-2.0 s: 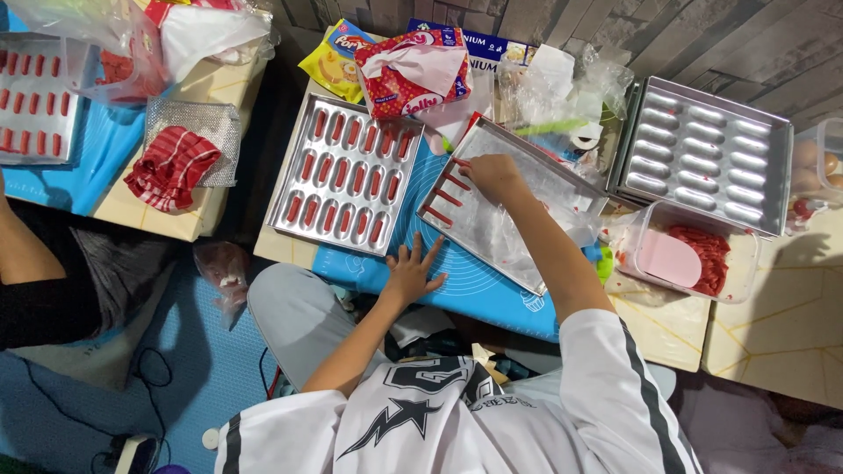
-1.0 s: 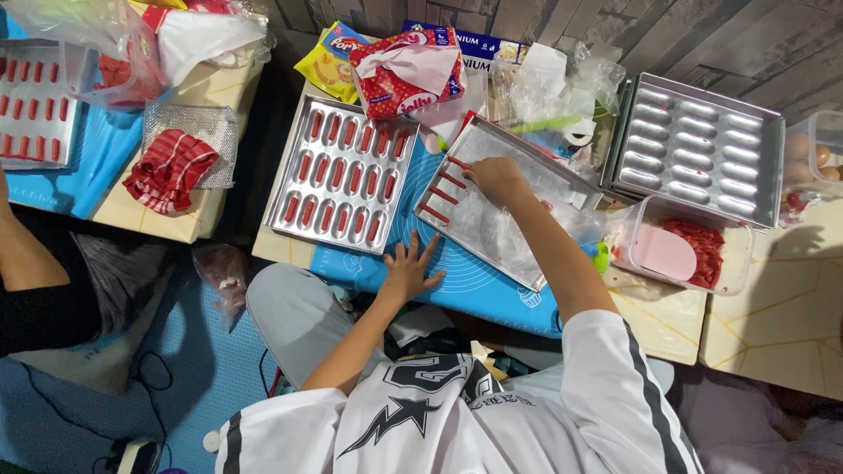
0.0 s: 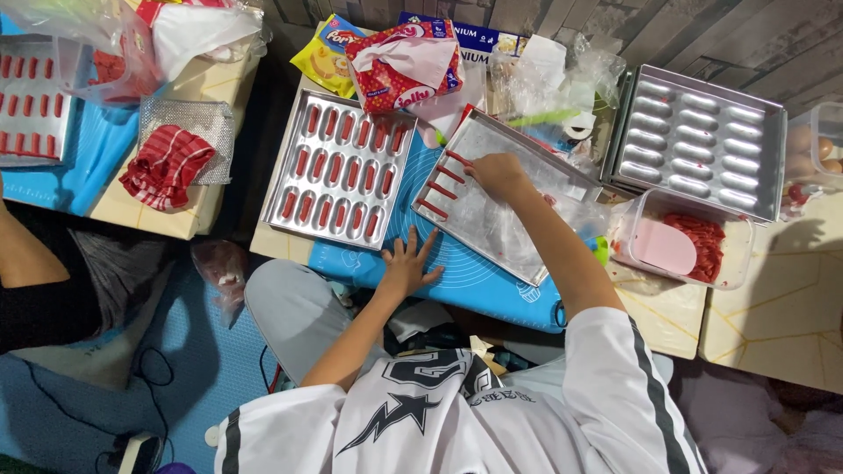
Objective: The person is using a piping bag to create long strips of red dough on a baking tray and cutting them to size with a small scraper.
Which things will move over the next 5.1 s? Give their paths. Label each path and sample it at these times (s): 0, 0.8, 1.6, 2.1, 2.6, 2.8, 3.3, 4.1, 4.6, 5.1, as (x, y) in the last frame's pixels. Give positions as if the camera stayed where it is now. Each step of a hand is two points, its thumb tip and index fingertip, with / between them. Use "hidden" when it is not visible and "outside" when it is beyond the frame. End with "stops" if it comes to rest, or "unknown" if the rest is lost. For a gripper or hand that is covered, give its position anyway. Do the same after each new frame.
clear piping bag of red dough: (520, 195) (524, 200) (528, 203) (534, 207) (538, 215) (538, 214) (539, 214) (535, 221) stops
left hand: (441, 266)/(434, 229) (441, 265)/(435, 229) (441, 265)/(435, 228) (441, 265)/(435, 227) (441, 264)/(434, 228) (439, 267)/(434, 236) (432, 285)/(430, 258) (431, 293)/(431, 265) (431, 296)/(430, 268) (433, 269)/(445, 248)
right hand: (465, 165)/(483, 174) (471, 170)/(488, 180) (475, 172)/(491, 182) (482, 178)/(492, 181) (501, 199)/(508, 189) (505, 202)/(520, 187) (509, 192)/(526, 189) (510, 208)/(520, 202) (515, 209)/(522, 205) (519, 207)/(522, 209)

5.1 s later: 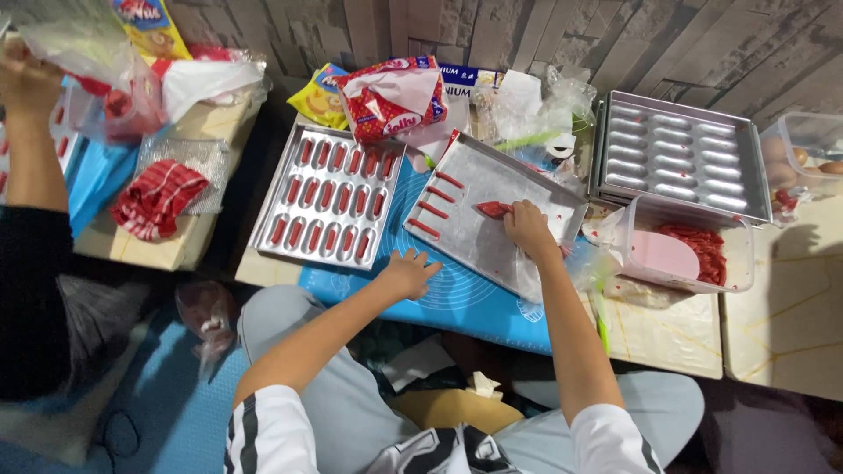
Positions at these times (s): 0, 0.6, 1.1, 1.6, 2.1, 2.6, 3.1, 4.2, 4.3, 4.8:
clear piping bag of red dough: (526, 226) (535, 217) (532, 221) (534, 225) (518, 213) (485, 203) (475, 199) stops
flat metal baking tray: (495, 216) (495, 216) (495, 216) (495, 213) (487, 216) (480, 218) stops
left hand: (425, 286)/(437, 265) (431, 289)/(443, 265) (432, 291)/(445, 266) (436, 272)/(449, 253) (436, 289)/(452, 273) (436, 288)/(451, 274) (437, 290)/(448, 278) stops
right hand: (508, 214)/(511, 218) (529, 195)/(525, 194) (519, 195)/(529, 203) (523, 198)/(522, 198) (492, 179)/(504, 187) (452, 169)/(466, 172) (418, 171)/(439, 177) stops

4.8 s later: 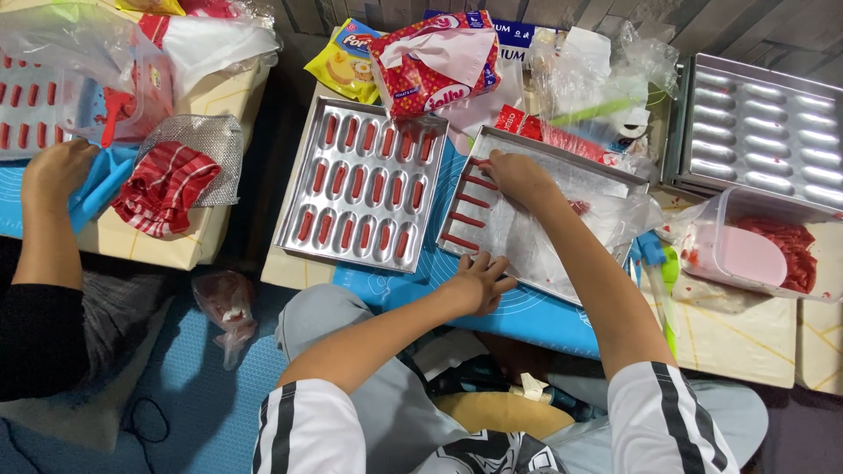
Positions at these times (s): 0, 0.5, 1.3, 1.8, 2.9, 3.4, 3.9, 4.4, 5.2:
clear piping bag of red dough: (543, 196) (548, 198) (554, 199) (560, 201) (581, 212) (581, 213) (579, 210) (566, 205) (534, 187)
right hand: (479, 163)/(498, 168) (486, 163)/(501, 170) (495, 164)/(508, 171) (500, 163)/(512, 172) (552, 180)/(563, 165) (553, 176)/(563, 177) (560, 179)/(566, 176) (541, 177)/(549, 174) (496, 146)/(506, 144)

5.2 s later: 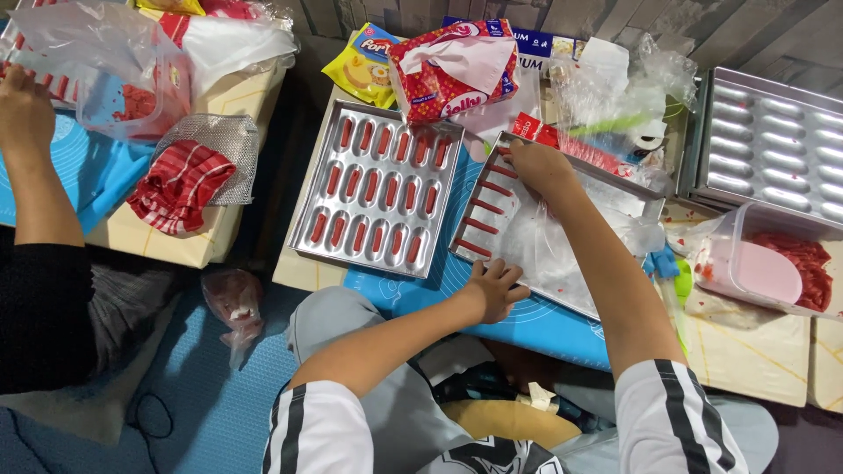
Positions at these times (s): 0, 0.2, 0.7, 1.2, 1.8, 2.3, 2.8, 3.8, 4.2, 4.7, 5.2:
clear piping bag of red dough: (548, 198) (549, 198) (548, 196) (549, 197) (552, 201) (556, 204) (562, 208) (592, 237) (629, 286) (687, 380) (661, 356)
left hand: (509, 304)/(516, 292) (509, 303)/(517, 293) (510, 303)/(517, 292) (509, 303)/(517, 292) (506, 305)/(514, 293) (506, 304)/(516, 292) (508, 303)/(516, 292) (504, 304)/(520, 290) (499, 252)/(504, 240) (471, 217)/(465, 203) (476, 195)/(474, 203)
right hand: (511, 156)/(521, 154) (515, 154)/(521, 154) (509, 154)/(521, 153) (511, 153)/(521, 154) (514, 156)/(524, 159) (519, 158)/(525, 163) (527, 162)/(533, 168) (566, 193)/(574, 189) (643, 255)/(649, 247) (754, 375)/(734, 360) (710, 353)/(686, 346)

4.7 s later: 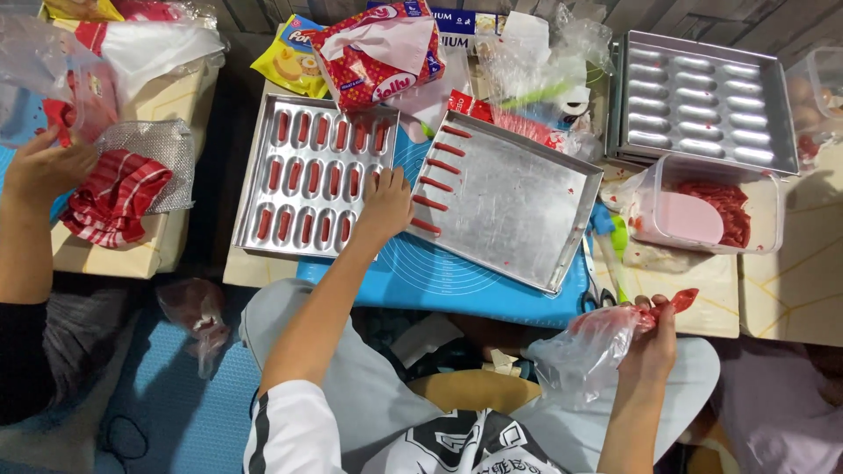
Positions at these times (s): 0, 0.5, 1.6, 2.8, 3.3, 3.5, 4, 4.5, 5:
clear piping bag of red dough: (622, 324) (595, 305) (544, 267) (495, 211) (500, 208) (475, 213) (460, 212) (456, 211) (458, 226)
flat metal baking tray: (502, 199) (494, 191) (500, 183) (506, 174) stops
left hand: (409, 199)/(402, 187) (403, 175)/(402, 184) (417, 161)/(407, 151) (477, 255)/(469, 258) (452, 197)/(471, 208) (469, 212)/(473, 226) (471, 223)/(458, 238) (459, 220)/(472, 204) (459, 231)/(467, 232)
right hand: (676, 309)/(658, 299) (635, 294)/(615, 292) (572, 243)/(557, 229) (479, 216)/(468, 211) (487, 213)/(469, 222) (470, 219)/(457, 238) (455, 231)/(460, 253) (447, 237)/(456, 252) (445, 266)/(456, 268)

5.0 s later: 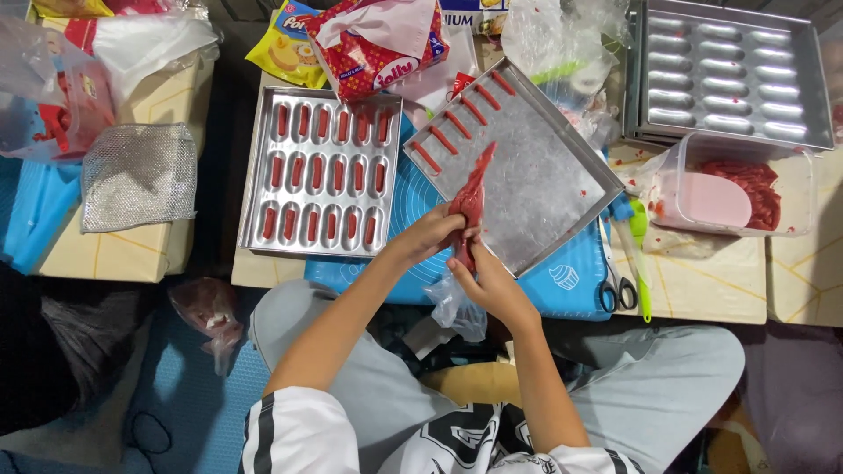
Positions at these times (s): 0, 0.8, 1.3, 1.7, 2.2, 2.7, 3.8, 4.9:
clear piping bag of red dough: (465, 221) (460, 227) (457, 226) (454, 224) (451, 225) (458, 236) (514, 216) (520, 215)
flat metal baking tray: (514, 166) (514, 166) (514, 166) (514, 166) (514, 166) (514, 166) (514, 166) (497, 163)
left hand: (466, 226)/(474, 228) (457, 220)/(473, 213) (476, 208)/(464, 220) (475, 192)/(467, 218) (470, 187)/(471, 206) (479, 209)/(485, 219) (436, 224)/(437, 213) (445, 231)/(441, 216)
right hand: (452, 263)/(464, 264) (452, 270)/(463, 256) (450, 270)/(460, 254) (452, 269)/(463, 254) (448, 273)/(464, 260) (446, 271)/(459, 264) (480, 198)/(495, 208) (470, 204)/(495, 218)

